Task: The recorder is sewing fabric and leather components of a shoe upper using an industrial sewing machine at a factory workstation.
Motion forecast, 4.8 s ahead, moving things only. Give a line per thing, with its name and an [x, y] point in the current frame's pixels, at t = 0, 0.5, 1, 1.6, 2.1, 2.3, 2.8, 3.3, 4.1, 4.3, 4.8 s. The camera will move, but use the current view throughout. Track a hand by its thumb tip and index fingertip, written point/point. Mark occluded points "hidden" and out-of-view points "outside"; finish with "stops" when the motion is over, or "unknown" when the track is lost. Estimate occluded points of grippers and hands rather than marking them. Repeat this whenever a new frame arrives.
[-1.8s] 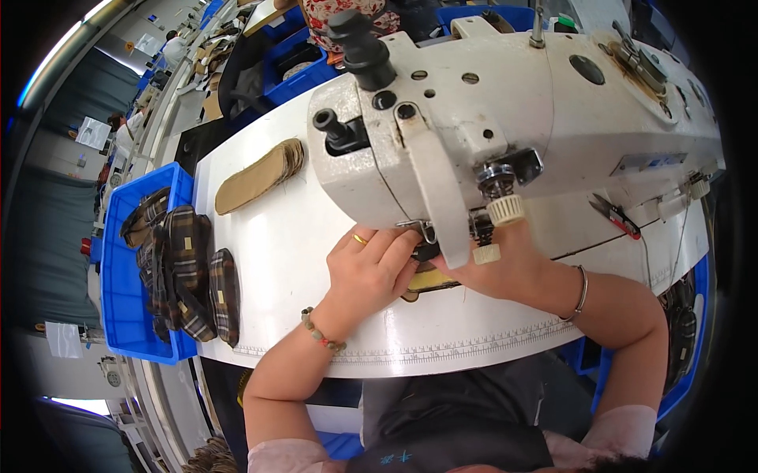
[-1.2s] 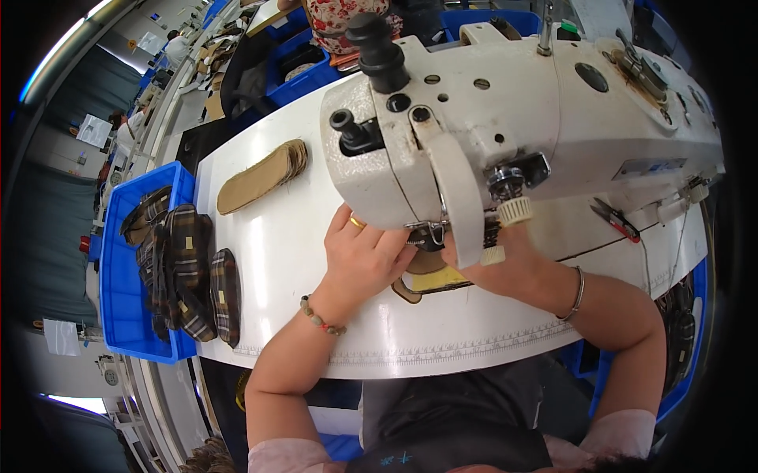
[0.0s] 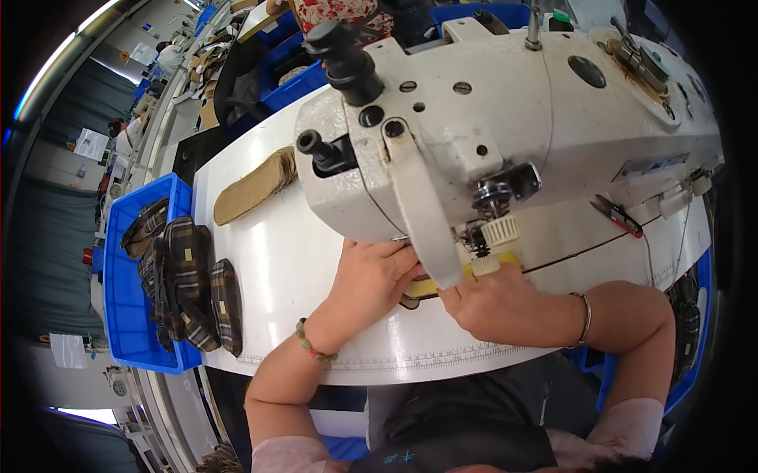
plaid slipper upper with tan sole lining: [418, 266] [415, 260] [412, 248] [414, 249] [422, 245] [424, 242] [427, 244] [427, 242] [421, 249] [416, 251] [413, 252]
left hand: [419, 270]/[428, 249] [421, 268]/[433, 252] [419, 242]/[419, 225] [424, 248]/[421, 213] [429, 249]/[424, 213] [431, 252]/[426, 219] [423, 256]/[422, 229] [429, 258]/[427, 229] [422, 251]/[422, 227] [422, 250]/[419, 225] [423, 246]/[418, 211]
right hand: [459, 294]/[454, 279] [462, 297]/[466, 295] [462, 278]/[438, 247] [463, 281]/[436, 251] [457, 255]/[455, 249] [460, 257]/[452, 251] [472, 280]/[451, 252] [462, 270]/[445, 249] [477, 282]/[461, 263] [474, 287]/[475, 284] [464, 279]/[447, 255]

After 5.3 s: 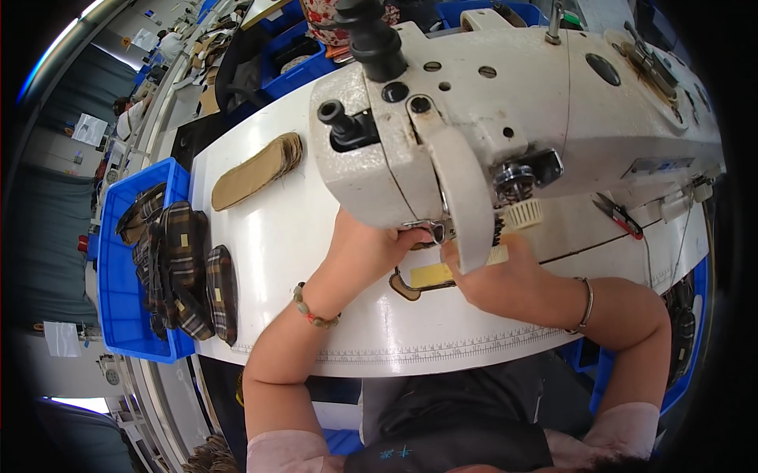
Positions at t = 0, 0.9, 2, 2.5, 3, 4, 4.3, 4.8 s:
plaid slipper upper with tan sole lining: [420, 242] hidden [324, 218] [321, 228] [326, 240] [410, 247] [335, 248] [331, 244]
left hand: [426, 242]/[425, 212] [418, 220]/[409, 200] [419, 219]/[406, 205] [399, 214]/[404, 196] [404, 222]/[401, 208] [390, 248]/[411, 230] [410, 252]/[430, 241] [408, 255]/[420, 241]
right hand: [463, 268]/[445, 245] [458, 266]/[454, 259] [460, 267]/[437, 238] [453, 271]/[462, 271] [455, 270]/[463, 270] [451, 264]/[450, 258] [448, 275]/[445, 267] [451, 292]/[450, 279]

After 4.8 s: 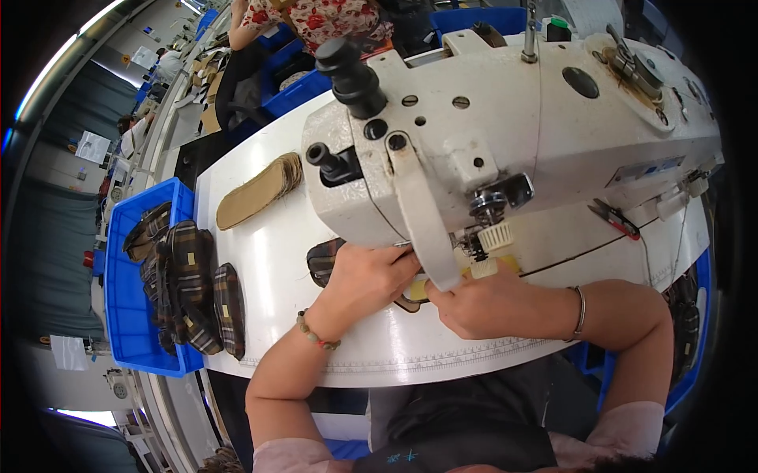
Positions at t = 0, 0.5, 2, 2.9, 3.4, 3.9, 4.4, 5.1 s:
plaid slipper upper with tan sole lining: [334, 260] [339, 265] [344, 262] [329, 265] [327, 276] [329, 288] [382, 312] [389, 310]
left hand: [408, 268]/[420, 255] [416, 269]/[427, 256] [416, 277]/[429, 251] [403, 272]/[425, 254] [411, 264]/[431, 252] [411, 258]/[411, 251] [405, 260]/[416, 248] [404, 260]/[405, 249]
right hand: [451, 302]/[450, 290] [449, 308]/[451, 297] [448, 300]/[451, 292] [456, 291]/[441, 274] [450, 297]/[448, 287] [450, 288]/[443, 273] [453, 291]/[432, 266] [450, 293]/[433, 271]

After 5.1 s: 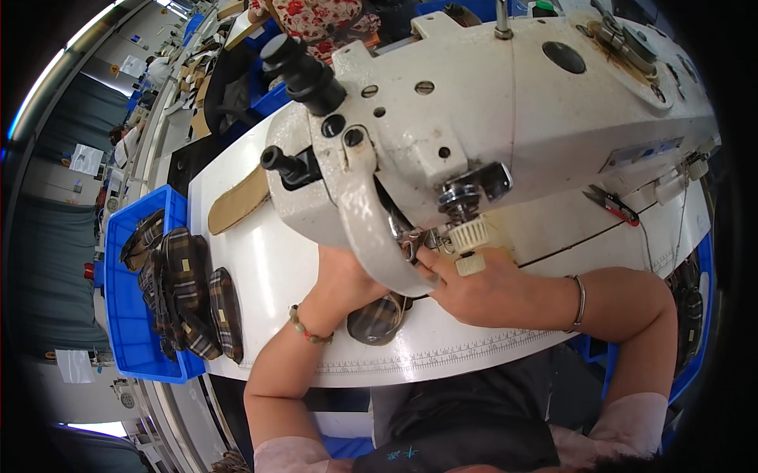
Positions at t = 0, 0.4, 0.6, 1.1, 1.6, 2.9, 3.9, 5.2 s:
plaid slipper upper with tan sole lining: [383, 307] [386, 310] [391, 311] [402, 310] [389, 292] [414, 307] [423, 276] [421, 267]
left hand: [396, 255]/[396, 244] [408, 263]/[410, 249] [414, 262]/[415, 248] [409, 260]/[404, 252] [374, 274]/[368, 279] [409, 267]/[423, 246] [416, 291]/[433, 271] [422, 264]/[430, 249]
right hand: [444, 288]/[425, 266] [446, 286]/[428, 268] [446, 285]/[430, 269] [446, 281]/[433, 265] [446, 283]/[431, 266] [446, 294]/[454, 289] [456, 318]/[454, 300] [447, 305]/[444, 286]

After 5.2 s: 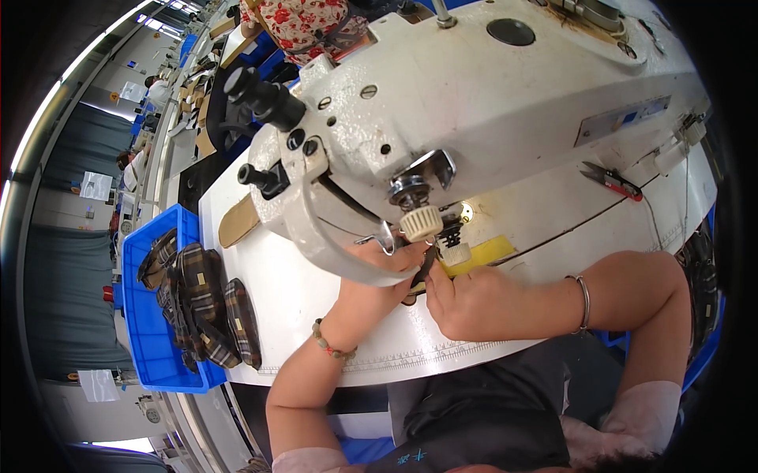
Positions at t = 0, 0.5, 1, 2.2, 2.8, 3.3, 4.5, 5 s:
plaid slipper upper with tan sole lining: [424, 263] [422, 263] [418, 267] [420, 240] [401, 239] [432, 246] [417, 245] [408, 237]
left hand: [424, 260]/[431, 244] [411, 278]/[412, 252] [396, 279]/[406, 264] [404, 265]/[417, 247] [414, 270]/[431, 252] [422, 267]/[436, 250] [402, 250]/[418, 239] [410, 259]/[424, 244]
right hand: [454, 298]/[449, 279] [448, 300]/[449, 280] [449, 294]/[440, 273] [457, 281]/[454, 274] [466, 287]/[468, 282] [462, 283]/[445, 263] [463, 269]/[435, 242] [467, 270]/[438, 244]

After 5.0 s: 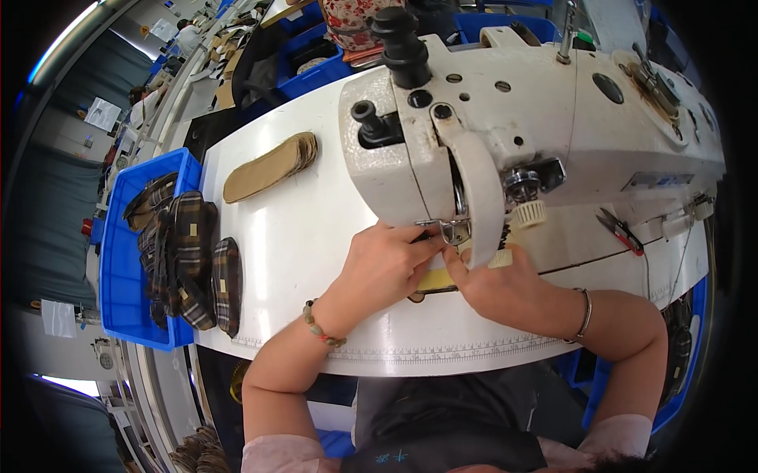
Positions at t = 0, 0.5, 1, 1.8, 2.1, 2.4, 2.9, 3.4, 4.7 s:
plaid slipper upper with tan sole lining: [424, 235] [390, 209] [372, 189] [371, 186] [385, 189] [390, 195] [386, 194] [380, 197] [361, 195]
left hand: [422, 257]/[438, 246] [428, 252]/[439, 234] [409, 248]/[421, 232] [414, 242]/[429, 228] [415, 243]/[428, 230] [422, 250]/[429, 239] [423, 244]/[430, 236] [427, 248]/[434, 240] [420, 257]/[439, 241]
right hand: [472, 281]/[452, 250] [473, 269]/[458, 245] [460, 245]/[465, 246] [461, 239]/[458, 235] [465, 231]/[452, 222] [464, 239]/[458, 236] [458, 242]/[456, 238] [461, 235]/[457, 217] [462, 259]/[456, 247]

